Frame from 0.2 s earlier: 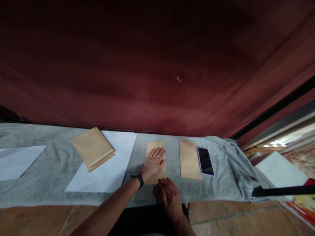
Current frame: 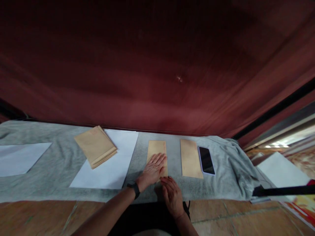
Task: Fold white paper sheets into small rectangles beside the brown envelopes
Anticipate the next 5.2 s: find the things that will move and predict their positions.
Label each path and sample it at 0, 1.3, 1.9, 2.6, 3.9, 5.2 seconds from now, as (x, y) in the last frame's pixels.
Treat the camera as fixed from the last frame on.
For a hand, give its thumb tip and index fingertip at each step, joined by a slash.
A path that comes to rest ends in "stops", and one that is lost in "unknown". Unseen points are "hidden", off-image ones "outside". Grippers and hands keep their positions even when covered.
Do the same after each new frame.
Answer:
left hand: (163, 168)/(167, 159) (159, 200)/(164, 182) (157, 188)/(160, 173) (165, 156)/(164, 146) (152, 196)/(160, 181) (151, 201)/(157, 183)
right hand: (165, 188)/(159, 183) (162, 167)/(162, 157) (163, 190)/(160, 179) (163, 189)/(160, 178) (165, 190)/(164, 177) (162, 188)/(158, 177)

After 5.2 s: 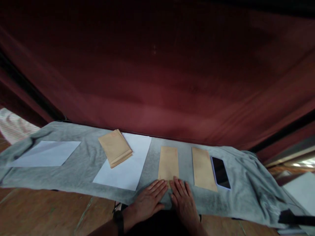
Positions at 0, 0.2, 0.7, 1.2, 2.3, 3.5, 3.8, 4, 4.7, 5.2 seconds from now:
left hand: (163, 207)/(169, 188) (160, 206)/(166, 189) (134, 171)/(137, 164) (163, 197)/(168, 183) (177, 159)/(177, 150) (170, 193)/(175, 180) (168, 201)/(174, 186) (168, 201)/(175, 188) (168, 206)/(171, 189) (164, 204)/(166, 189)
right hand: (174, 195)/(170, 183) (174, 201)/(172, 187) (177, 201)/(172, 190) (173, 199)/(171, 186) (174, 191)/(173, 178) (173, 191)/(173, 178) (173, 181)/(170, 172) (172, 171)/(171, 161) (173, 189)/(173, 176) (176, 198)/(174, 186)

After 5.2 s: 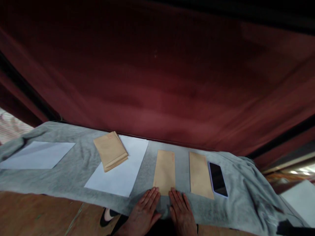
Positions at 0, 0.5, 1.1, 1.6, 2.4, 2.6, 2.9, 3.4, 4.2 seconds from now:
left hand: (158, 212)/(162, 196) (171, 181)/(175, 171) (176, 169)/(176, 159) (168, 199)/(174, 186) (156, 196)/(165, 189) (160, 194)/(166, 189) (164, 193)/(170, 188) (163, 177)/(161, 179) (160, 187)/(157, 183)
right hand: (172, 206)/(169, 193) (172, 206)/(170, 193) (172, 206)/(170, 192) (173, 208)/(171, 194) (177, 199)/(173, 189) (178, 200)/(173, 189) (179, 198)/(175, 187) (177, 188)/(172, 186) (177, 189)/(176, 183)

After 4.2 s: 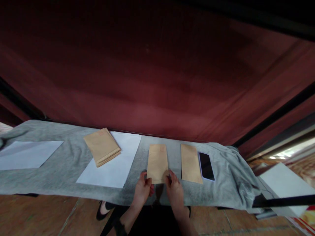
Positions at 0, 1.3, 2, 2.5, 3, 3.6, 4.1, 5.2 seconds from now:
brown envelope: (157, 164) (157, 164) (158, 164) (158, 164) (158, 163) (163, 164) (164, 165) (184, 155)
left hand: (152, 177)/(150, 175) (167, 159)/(167, 150) (154, 180)/(157, 170) (148, 181)/(147, 173) (153, 182)/(153, 170) (158, 178)/(155, 169) (154, 180)/(156, 168) (154, 179)/(157, 172)
right hand: (168, 178)/(167, 173) (152, 196)/(153, 182) (153, 195)/(155, 182) (161, 194)/(166, 179) (163, 192)/(163, 178) (163, 179)/(161, 181) (167, 182)/(166, 184) (186, 173)/(186, 179)

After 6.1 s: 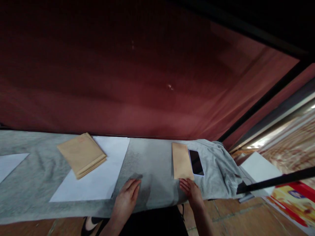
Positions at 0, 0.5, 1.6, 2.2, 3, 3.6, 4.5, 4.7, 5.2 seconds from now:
white paper sheet: (98, 168) (98, 168) (100, 168) (144, 168) (146, 169) (146, 171) (146, 170) (146, 170) (148, 168)
left hand: (138, 187)/(141, 182) (111, 195)/(105, 186) (115, 183)/(119, 179) (154, 199)/(155, 187) (145, 181)/(151, 169) (137, 158)/(134, 151) (146, 158)/(148, 151) (143, 156)/(142, 148) (141, 173)/(145, 162)
right hand: (188, 179)/(186, 180) (167, 186)/(164, 183) (156, 181)/(154, 179) (161, 176)/(158, 174) (148, 176)/(147, 167) (161, 154)/(161, 149) (149, 153)/(148, 148) (151, 153)/(152, 147) (147, 175)/(148, 164)

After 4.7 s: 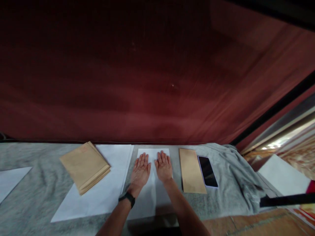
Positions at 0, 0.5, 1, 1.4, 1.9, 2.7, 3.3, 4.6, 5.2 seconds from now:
left hand: (149, 165)/(147, 156) (147, 186)/(151, 172) (147, 202)/(142, 184) (144, 205)/(141, 188) (149, 193)/(147, 178) (157, 167)/(154, 158) (147, 162)/(144, 154) (147, 195)/(149, 181) (136, 213)/(148, 199)
right hand: (156, 161)/(158, 154) (154, 188)/(154, 175) (161, 200)/(168, 183) (165, 199)/(170, 184) (161, 189)/(164, 176) (162, 190)/(168, 175) (155, 166)/(156, 157) (164, 204)/(168, 188) (169, 206)/(167, 192)

